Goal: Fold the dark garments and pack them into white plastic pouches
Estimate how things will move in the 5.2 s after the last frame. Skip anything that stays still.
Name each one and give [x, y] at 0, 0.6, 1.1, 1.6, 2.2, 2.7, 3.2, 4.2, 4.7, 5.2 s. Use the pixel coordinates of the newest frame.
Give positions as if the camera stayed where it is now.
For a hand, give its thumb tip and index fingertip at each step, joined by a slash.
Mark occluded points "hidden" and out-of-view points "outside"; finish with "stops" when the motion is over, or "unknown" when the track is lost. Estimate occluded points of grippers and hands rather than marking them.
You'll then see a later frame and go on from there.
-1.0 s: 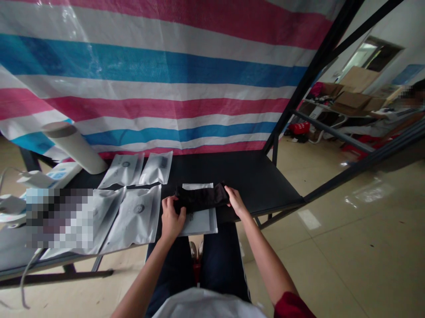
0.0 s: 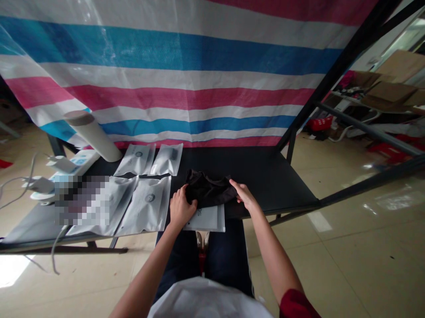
dark garment: [210, 190] [212, 177] [210, 183] [214, 188] [214, 188] stops
left hand: [193, 199]/[188, 185] [192, 186]/[191, 178] [206, 195]/[200, 188] [189, 197]/[188, 188] [201, 192]/[199, 181] [210, 206]/[193, 184] [208, 205]/[192, 185] [173, 299]/[182, 290] [184, 196]/[178, 186] [187, 172]/[188, 176]
right hand: [229, 183]/[234, 191] [234, 176]/[233, 180] [229, 189]/[226, 186] [238, 189]/[237, 183] [228, 195]/[229, 186] [226, 197]/[228, 186] [220, 199]/[228, 178] [227, 299]/[222, 284] [233, 285]/[229, 280] unknown

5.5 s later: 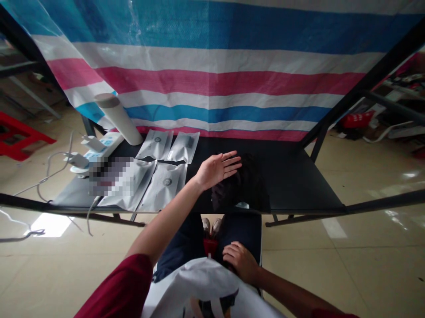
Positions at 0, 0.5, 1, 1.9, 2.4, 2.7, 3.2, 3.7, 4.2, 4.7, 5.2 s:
dark garment: [238, 185] [230, 186] [225, 191] [229, 187] [225, 178] [225, 176] [229, 179] [231, 186] [230, 190] [232, 174] [227, 185]
left hand: [226, 156]/[237, 156] [212, 226]/[220, 204] [193, 220]/[208, 206] [199, 202]/[207, 197] [203, 178]/[197, 172] [207, 181]/[204, 176] [208, 180]/[208, 175] [204, 191]/[208, 191] [210, 196]/[208, 186] [210, 179]/[209, 173] [230, 217]/[231, 208]
right hand: [226, 268]/[223, 265] [239, 224]/[240, 206] [258, 220]/[246, 209] [258, 208]/[253, 201] [248, 179]/[252, 180] [243, 178]/[247, 167] [252, 178]/[249, 176] [256, 175]/[251, 182] [250, 184]/[257, 175] [253, 170]/[254, 167] [229, 156]/[232, 154]

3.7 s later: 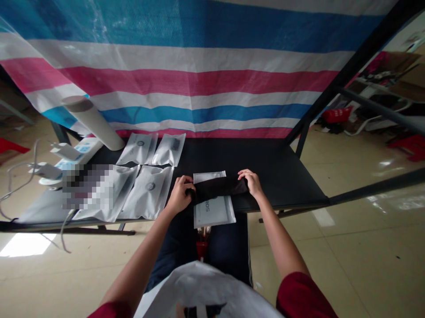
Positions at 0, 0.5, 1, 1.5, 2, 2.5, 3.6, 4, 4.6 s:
dark garment: [219, 187] [218, 192] [220, 174] [214, 187] [211, 196] [211, 191] [210, 182] [206, 175] [208, 176]
white plastic pouch: [213, 204] [213, 204] [213, 204] [213, 204] [213, 204] [213, 204] [213, 204] [213, 204] [209, 187]
left hand: [190, 194]/[195, 194] [197, 199]/[195, 188] [196, 181]/[196, 176] [216, 220]/[218, 211] [209, 235]/[213, 211] [200, 221]/[213, 216] [205, 189]/[205, 179] [199, 186]/[197, 179] [206, 193]/[205, 190]
right hand: [244, 174]/[239, 181] [238, 183]/[245, 174] [241, 169]/[242, 166] [215, 157]/[218, 155] [207, 169]/[211, 167] [206, 169]/[210, 167] [207, 205]/[205, 189] [208, 182]/[205, 173] [204, 169]/[205, 167]

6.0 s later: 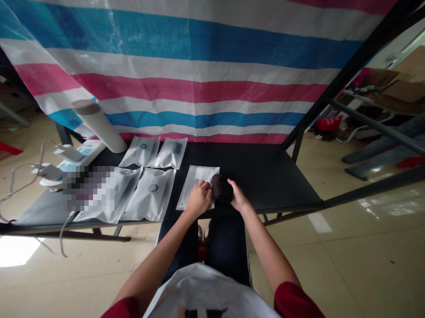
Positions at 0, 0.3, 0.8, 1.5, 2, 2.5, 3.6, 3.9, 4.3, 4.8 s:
white plastic pouch: [198, 185] [199, 180] [202, 189] [203, 188] [212, 197] [213, 193] [279, 155] stops
white plastic pouch: [150, 194] [150, 194] [150, 194] [150, 194] [150, 194] [150, 194] [153, 193] [157, 197] [196, 204] [199, 206]
left hand: [210, 189]/[211, 193] [208, 186]/[209, 192] [219, 189]/[219, 194] [218, 209]/[220, 211] [229, 223]/[230, 225] [230, 245]/[230, 248] [147, 193]/[142, 180] [158, 200]/[156, 187] [195, 208]/[193, 193] [208, 175]/[207, 177]
right hand: [227, 179]/[221, 181] [217, 185]/[218, 182] [212, 181]/[216, 183] [220, 204]/[228, 206] [221, 174]/[226, 177] [205, 206]/[205, 192] [272, 168]/[282, 161] [274, 171]/[277, 166] [274, 174]/[282, 167] [214, 173]/[213, 176]

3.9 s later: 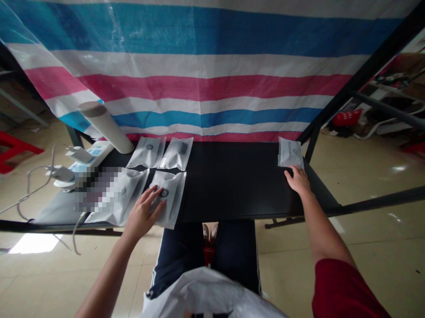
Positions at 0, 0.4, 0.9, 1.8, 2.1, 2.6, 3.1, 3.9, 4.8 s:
white plastic pouch: [163, 199] [203, 207] [206, 209] [210, 199] [209, 198] [210, 200] [210, 202] [207, 215] [207, 215]
dark garment: hidden hidden hidden hidden hidden [232, 188] [224, 191] [215, 188] [221, 190]
left hand: [164, 203]/[163, 189] [201, 213]/[199, 196] [215, 176]/[214, 179] [220, 172]/[219, 166] [212, 193]/[208, 177] [213, 194]/[210, 178] [204, 189]/[203, 179] [192, 193]/[196, 182] [197, 192]/[196, 186]
right hand: [286, 172]/[289, 167] [286, 177]/[295, 168] [221, 175]/[220, 177] [231, 204]/[228, 199] [220, 194]/[217, 194] [227, 188]/[227, 186] [231, 182]/[231, 185] [235, 192]/[235, 189] [239, 184]/[238, 182]

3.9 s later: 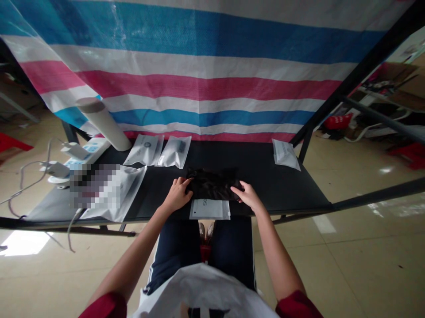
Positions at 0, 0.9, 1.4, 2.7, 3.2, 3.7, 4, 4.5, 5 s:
left hand: [189, 191]/[193, 180] [195, 189]/[193, 183] [197, 201]/[191, 188] [171, 186]/[165, 176] [171, 186]/[165, 176] [171, 186]/[165, 176] [171, 186]/[165, 176] [171, 186]/[165, 176] [173, 177]/[168, 176]
right hand: [231, 189]/[232, 187] [236, 181]/[234, 180] [221, 202]/[230, 180] [286, 182]/[295, 179] unknown

